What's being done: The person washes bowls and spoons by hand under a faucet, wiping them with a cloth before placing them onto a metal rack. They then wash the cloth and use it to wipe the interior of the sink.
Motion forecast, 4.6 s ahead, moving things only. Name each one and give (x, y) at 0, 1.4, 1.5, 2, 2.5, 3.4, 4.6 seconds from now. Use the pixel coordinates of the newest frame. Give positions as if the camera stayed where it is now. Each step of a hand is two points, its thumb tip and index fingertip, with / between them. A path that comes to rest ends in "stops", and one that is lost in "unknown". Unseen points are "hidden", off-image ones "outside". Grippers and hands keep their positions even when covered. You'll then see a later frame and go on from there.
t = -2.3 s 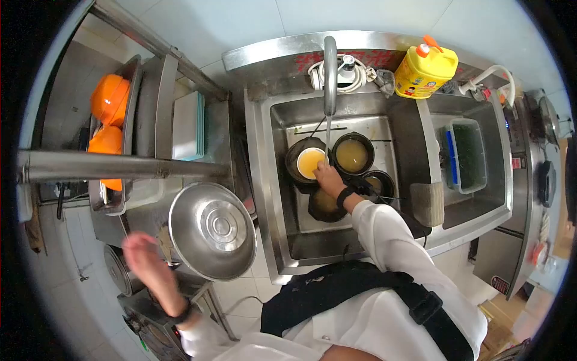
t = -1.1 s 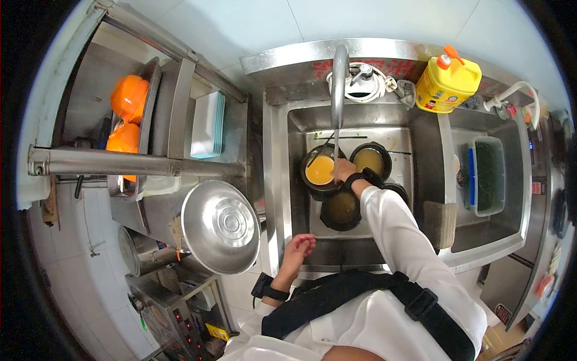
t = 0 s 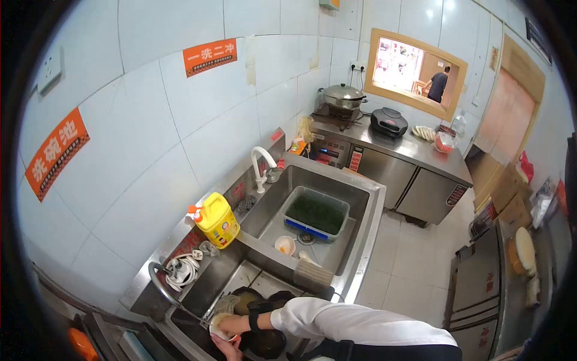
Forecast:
orange bowl with white interior: (223, 328) (205, 323) (199, 322) (210, 330) (205, 315) (206, 331) (205, 313)
left hand: (212, 330)/(217, 327) (212, 329)/(216, 326) (208, 327)/(209, 323) (218, 333)/(220, 333) (197, 322)/(188, 319) (188, 326)/(192, 320) (186, 319)/(193, 311)
right hand: (229, 335)/(226, 330) (194, 308)/(190, 312) (198, 313)/(195, 311) (184, 331)/(178, 328) (193, 305)/(193, 309) (194, 332)/(185, 330) (194, 304)/(192, 306)

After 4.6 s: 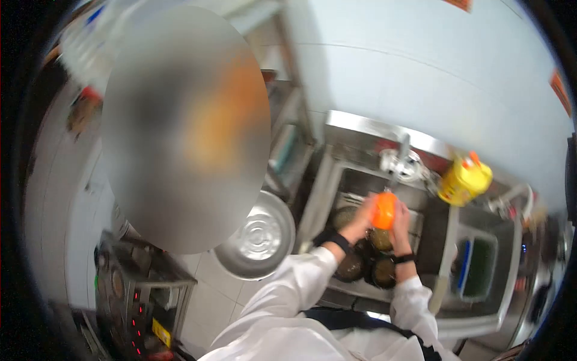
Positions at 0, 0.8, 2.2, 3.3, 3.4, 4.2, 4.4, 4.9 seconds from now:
orange bowl with white interior: (385, 211) (358, 236) (215, 123) stops
orange bowl with white interior: hidden hidden hidden (443, 253) (443, 253) (389, 231) (355, 225) (374, 217)
left hand: (374, 196)/(381, 199) (357, 254)/(365, 232) (244, 185)/(244, 180) (374, 263)/(374, 262) (375, 262)/(374, 261) (347, 254)/(351, 251) (329, 256)/(334, 253) (373, 238)/(380, 229)
right hand: (396, 200)/(390, 198) (375, 252)/(376, 251) (389, 275)/(392, 271) (444, 256)/(443, 264) (444, 256)/(443, 263) (396, 236)/(392, 236) (363, 231)/(363, 234) (373, 221)/(371, 217)

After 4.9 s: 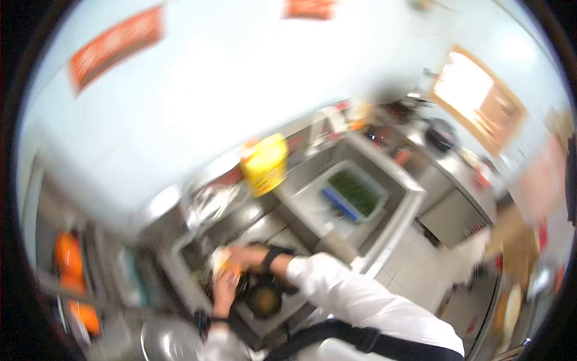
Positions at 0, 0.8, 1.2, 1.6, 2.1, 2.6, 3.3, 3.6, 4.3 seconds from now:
orange bowl with white interior: (225, 264) (211, 269) (202, 264) (213, 267) (221, 264) (213, 268) (213, 261) (222, 275) (219, 260)
left hand: (239, 278)/(236, 267) (210, 277)/(206, 268) (214, 281)/(208, 270) (202, 277)/(201, 268) (201, 258)/(217, 256) (206, 269)/(207, 262) (214, 270)/(201, 256) (213, 271)/(210, 255) (203, 264)/(213, 259)
right hand: (228, 266)/(227, 264) (203, 269)/(201, 265) (203, 266)/(200, 257) (213, 247)/(208, 257) (205, 275)/(206, 268) (213, 269)/(214, 265) (214, 255)/(217, 250) (213, 264)/(209, 258) (217, 219)/(209, 212)

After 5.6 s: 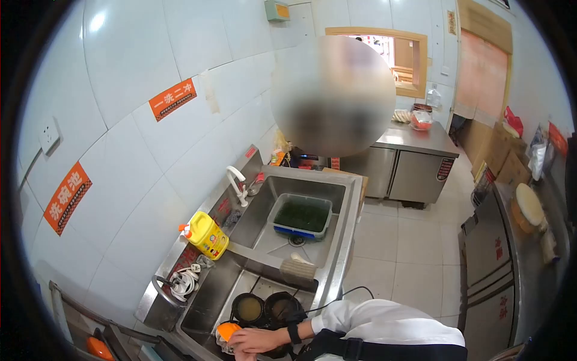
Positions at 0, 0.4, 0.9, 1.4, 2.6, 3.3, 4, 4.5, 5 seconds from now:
orange bowl with white interior: (229, 334) (230, 336) (247, 332) (250, 335) (250, 339) (249, 337) (207, 322) (210, 309) (196, 320)
chrome faucet handle: hidden hidden (175, 292) hidden hidden hidden (176, 279) stops
left hand: (240, 345)/(243, 341) (243, 345)/(253, 340) (241, 348)/(251, 342) (240, 347)/(236, 338) (240, 350)/(247, 344) (238, 346)/(243, 340) (194, 332)/(189, 327) (198, 312)/(194, 309) (190, 321)/(193, 311)
right hand: (248, 352)/(238, 350) (231, 347)/(223, 343) (241, 317)/(237, 324) (246, 312)/(242, 321) (244, 324)/(245, 332) (243, 342)/(245, 346) (178, 287)/(180, 282) (226, 302)/(224, 304) (239, 308)/(238, 310)

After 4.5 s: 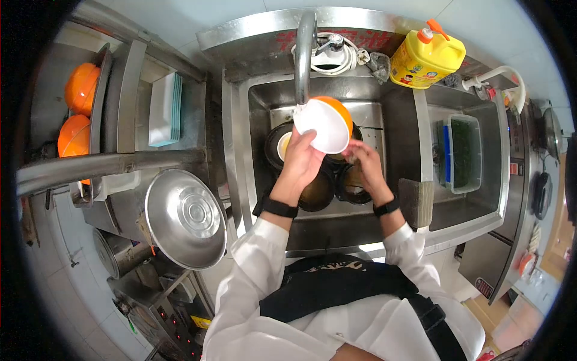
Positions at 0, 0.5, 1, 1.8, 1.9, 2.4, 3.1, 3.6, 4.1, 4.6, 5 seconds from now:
orange bowl with white interior: (324, 125) (289, 116) (312, 137) (50, 230) (41, 194) (72, 117) (69, 122) stops
orange bowl with white interior: (286, 145) (286, 145) (286, 145) (286, 145) (286, 145) (286, 145) (293, 147) (295, 145) (314, 158) (304, 161) (285, 144)
left hand: (314, 131)/(310, 113) (286, 126)/(306, 118) (303, 159)/(293, 133) (65, 254)/(42, 255) (51, 214)/(30, 208) (60, 135)/(57, 129) (220, 236)/(221, 234) (279, 207)/(283, 200) (322, 181)/(326, 170) (299, 185)/(304, 168) (294, 189)/(286, 163)
right hand: (354, 147)/(347, 142) (353, 165)/(348, 163) (353, 189)/(347, 188) (348, 216)/(346, 217) (352, 214)/(349, 215) (329, 194)/(326, 194) (306, 136)/(308, 133) (307, 145)/(311, 145) (323, 153)/(328, 159) (311, 132)/(302, 131) (289, 162)/(292, 143)

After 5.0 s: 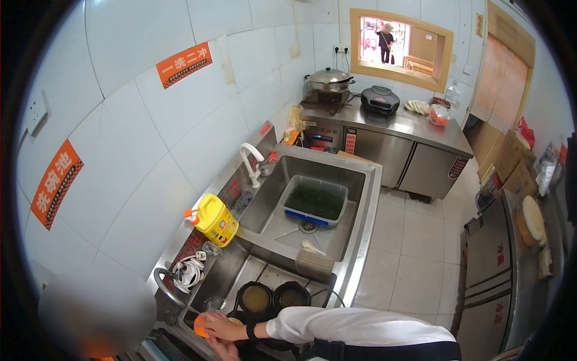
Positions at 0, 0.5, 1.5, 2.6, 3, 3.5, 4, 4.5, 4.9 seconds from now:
orange bowl with white interior: (204, 326) (218, 320) (208, 329) (210, 316) (219, 329) (212, 319) (220, 316) (218, 316) (207, 315)
left hand: (224, 338)/(212, 332) (212, 331)/(211, 323) (197, 331)/(207, 320) (217, 327)/(203, 320) (218, 338)/(207, 330) (216, 330)/(203, 322) (217, 322)/(212, 308) (222, 322)/(214, 314) (214, 320)/(196, 317)
right hand: (207, 329)/(201, 322) (207, 298)/(206, 312) (213, 339)/(214, 336) (222, 320)/(219, 316) (207, 318)/(191, 312) (217, 322)/(216, 323) (218, 310)/(213, 307) (212, 323)/(203, 319) (211, 319)/(212, 321)

